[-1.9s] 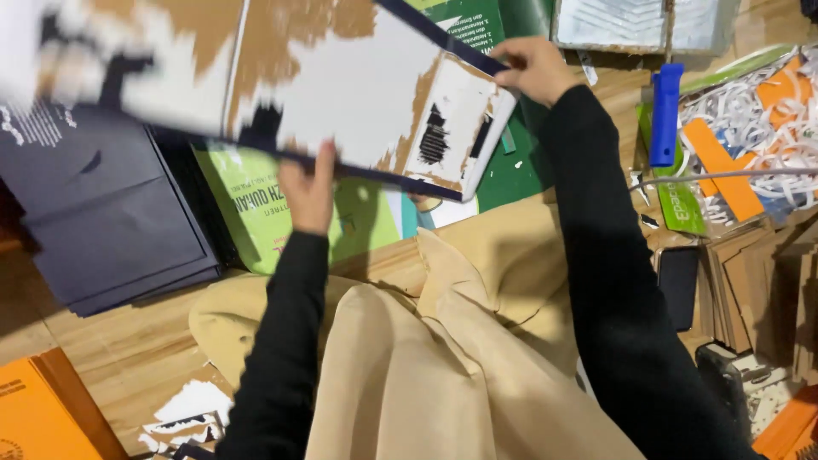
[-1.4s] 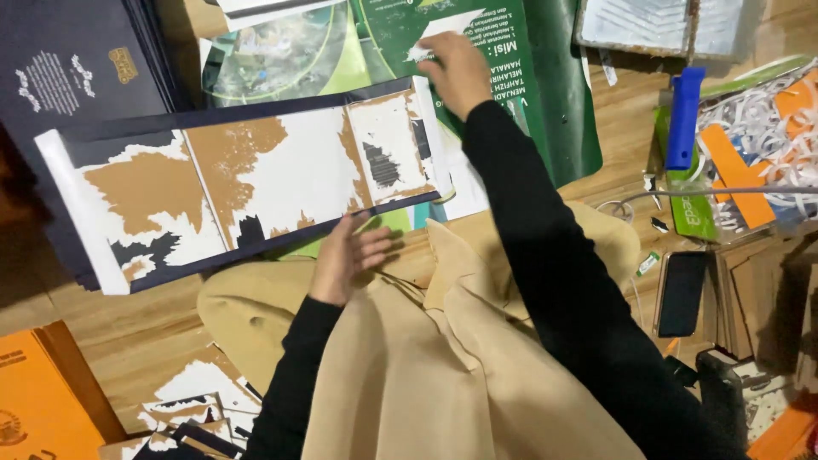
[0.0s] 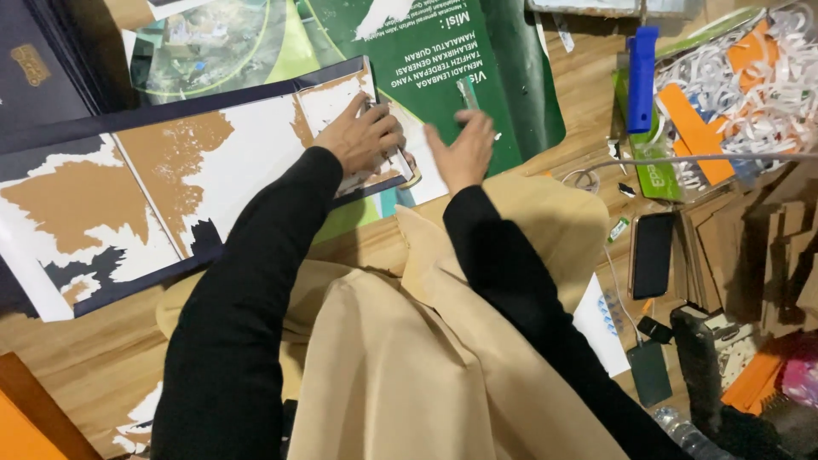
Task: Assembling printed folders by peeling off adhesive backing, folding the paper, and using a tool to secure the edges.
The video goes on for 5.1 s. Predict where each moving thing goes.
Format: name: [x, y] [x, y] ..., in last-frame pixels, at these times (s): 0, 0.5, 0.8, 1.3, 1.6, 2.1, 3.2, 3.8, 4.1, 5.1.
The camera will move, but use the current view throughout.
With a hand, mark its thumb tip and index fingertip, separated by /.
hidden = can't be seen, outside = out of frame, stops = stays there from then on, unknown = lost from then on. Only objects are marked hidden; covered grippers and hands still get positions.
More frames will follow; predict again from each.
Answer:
navy folder with torn white and brown lining: [204, 185] [191, 188] [194, 188] [196, 187] [196, 183] [192, 203] [192, 196] [194, 188] [179, 194] [179, 188]
small green lighter: [468, 96] [426, 91] [355, 80] [373, 89] [395, 143] [407, 181] [409, 105] [359, 106] [371, 150] [348, 80]
left hand: [374, 170]/[393, 134] [373, 168]/[386, 136] [375, 166]/[378, 144] [378, 171]/[373, 156] [376, 168]/[371, 153] [374, 171]/[385, 137] [378, 182]/[391, 163] [381, 175]/[386, 163] [376, 174]/[379, 171] [337, 173]/[330, 147]
right hand: [425, 134]/[457, 118] [436, 112]/[439, 88] [375, 101]/[370, 83] [382, 112]/[384, 96] [397, 155]/[401, 140] [408, 192]/[413, 178] [409, 122]/[416, 109] [373, 113]/[372, 100] [385, 159]/[382, 145] [365, 86]/[362, 73]

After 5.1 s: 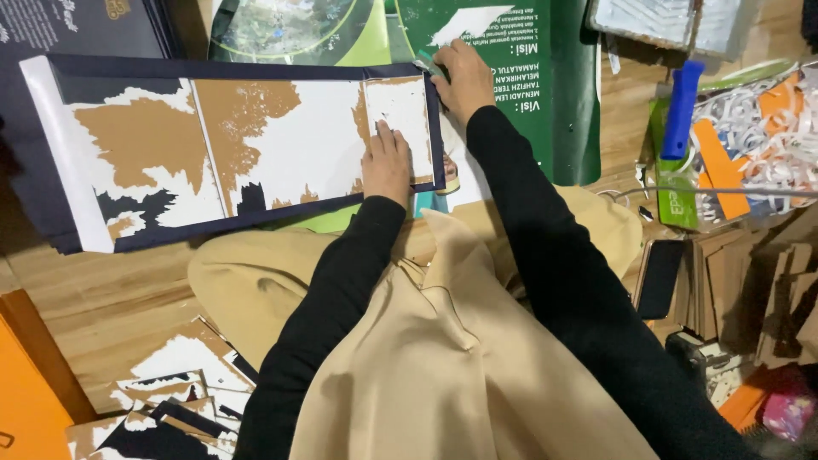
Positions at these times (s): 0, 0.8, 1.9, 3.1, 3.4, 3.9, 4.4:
navy folder with torn white and brown lining: [245, 147] [254, 137] [429, 190] [295, 134] [295, 127] [290, 127] [291, 137]
small green lighter: [431, 68] [449, 195] hidden [548, 140] [548, 140] [472, 45] [475, 104]
left hand: [395, 156]/[394, 130] [405, 187]/[374, 154] [421, 94]/[424, 56] [436, 100]/[449, 87] [432, 110]/[459, 87] [422, 115]/[451, 90] [416, 120]/[451, 99]
right hand: [440, 77]/[442, 63] [458, 207]/[461, 187] [637, 165]/[569, 150] [467, 139]/[469, 110] [520, 141]/[544, 121] [470, 69]/[471, 38] [481, 120]/[478, 93]

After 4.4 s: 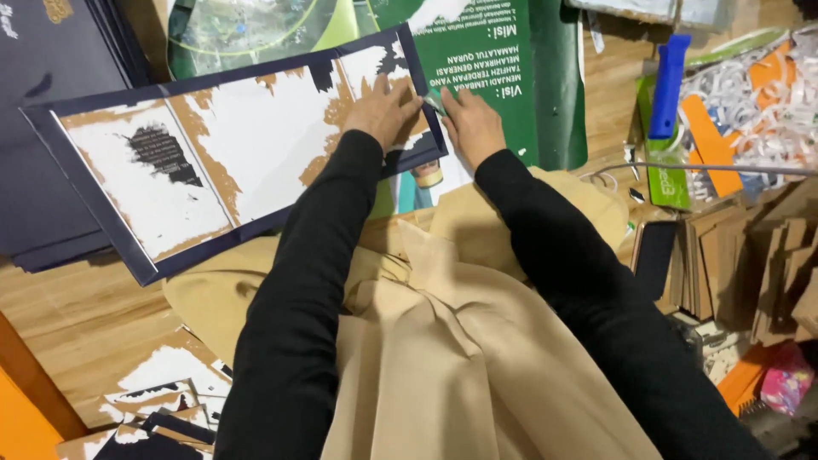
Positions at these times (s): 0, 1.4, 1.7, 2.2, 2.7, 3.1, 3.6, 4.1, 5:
navy folder with torn white and brown lining: [249, 146] [259, 139] [260, 112] [297, 106] [356, 131] [436, 102] [449, 124] [297, 137] [88, 52]
small green lighter: [436, 102] [425, 78] [449, 141] [476, 100] [499, 67] stops
left hand: [383, 118]/[418, 94] [391, 95]/[392, 84] [376, 101]/[384, 78] [196, 186]/[157, 187] [340, 317]/[272, 257] [302, 288]/[203, 248] [274, 349]/[251, 257] [210, 325]/[208, 335] [73, 198]/[89, 196]
right hand: [449, 115]/[443, 87] [435, 91]/[419, 70] [467, 159]/[451, 143] [497, 134]/[528, 103] [452, 230]/[453, 198] [692, 295]/[672, 269] [626, 267]/[634, 278] [77, 386]/[29, 355] [166, 133]/[148, 74]

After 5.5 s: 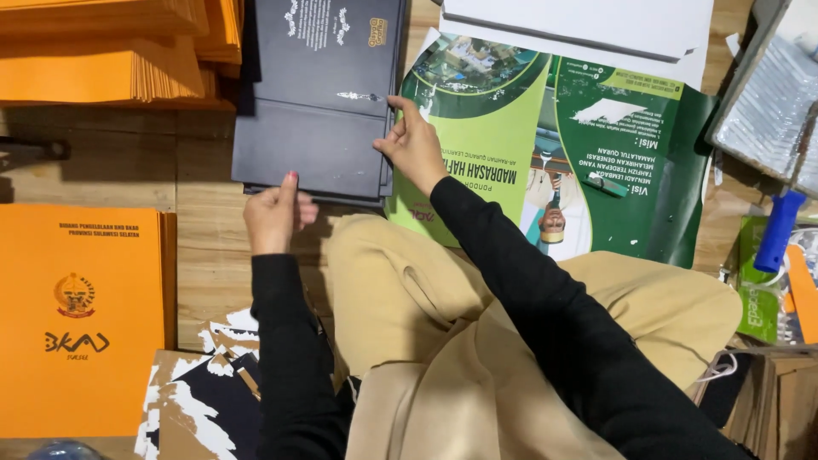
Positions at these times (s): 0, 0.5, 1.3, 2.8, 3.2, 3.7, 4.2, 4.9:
navy folder with torn white and brown lining: [322, 79] [322, 81] [307, 72] stops
paint roller with blue handle: [789, 202] [789, 202] [789, 202] [789, 202] [789, 202] [789, 202] outside outside
left hand: [286, 175]/[297, 199] [252, 149]/[234, 141] [260, 158]/[226, 151] [518, 337]/[489, 324] [515, 338]/[489, 326] [528, 305]/[518, 294] [516, 278]/[508, 232] [515, 285]/[506, 235]
right hand: [376, 146]/[391, 102] [404, 112]/[413, 104] [392, 134]/[408, 116] [692, 271]/[696, 274] [649, 238]/[656, 241] [685, 216]/[686, 231] [773, 268]/outside outside

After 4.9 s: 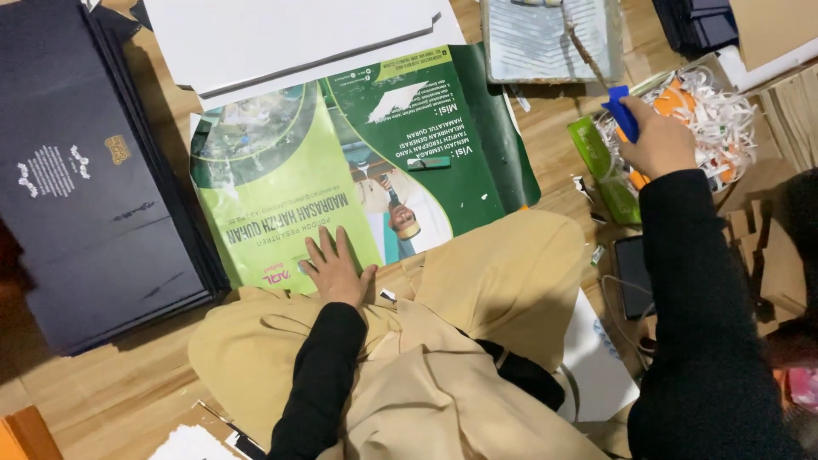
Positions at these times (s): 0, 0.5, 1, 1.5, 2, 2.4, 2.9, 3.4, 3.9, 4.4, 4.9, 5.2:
paint roller with blue handle: [616, 97] [614, 100] [629, 99] [552, 71] [483, 39] [486, 32] [515, 77] [470, 13] [532, 87] [447, 9] [451, 24] [496, 94]
right hand: [630, 144]/[627, 100] [640, 151]/[622, 104] [656, 156]/[643, 100] [572, 116]/[562, 74] [499, 71]/[482, 38] [507, 69]/[489, 35] [536, 110]/[520, 79] [485, 39]/[472, 8] [557, 124]/[541, 91] [457, 23]/[444, 4] [471, 59]/[454, 26] [522, 140]/[500, 104]

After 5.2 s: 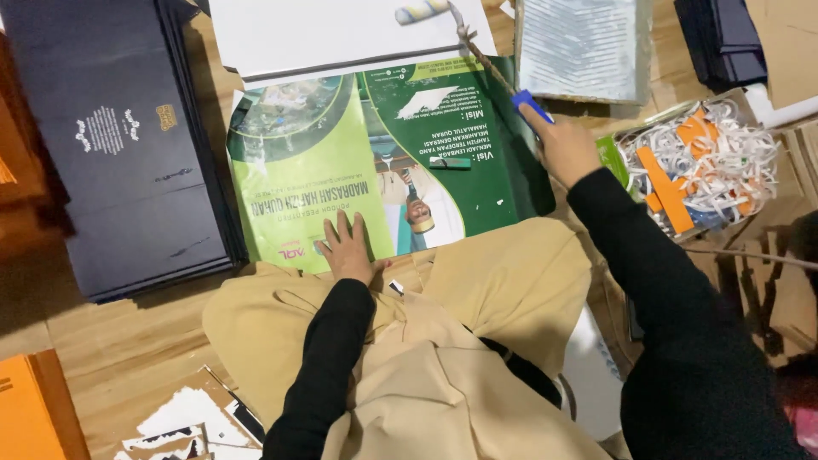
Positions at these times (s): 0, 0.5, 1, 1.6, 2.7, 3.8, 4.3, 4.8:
paint roller with blue handle: [521, 101] [524, 123] [512, 90] [474, 58] [443, 67] [447, 95] [384, 39] [452, 88]
right hand: [543, 145]/[525, 108] [542, 171]/[529, 133] [533, 131]/[517, 97] [498, 96]/[478, 65] [469, 104]/[447, 76] [479, 128]/[452, 97] [414, 63]/[389, 43] [487, 109]/[455, 85]

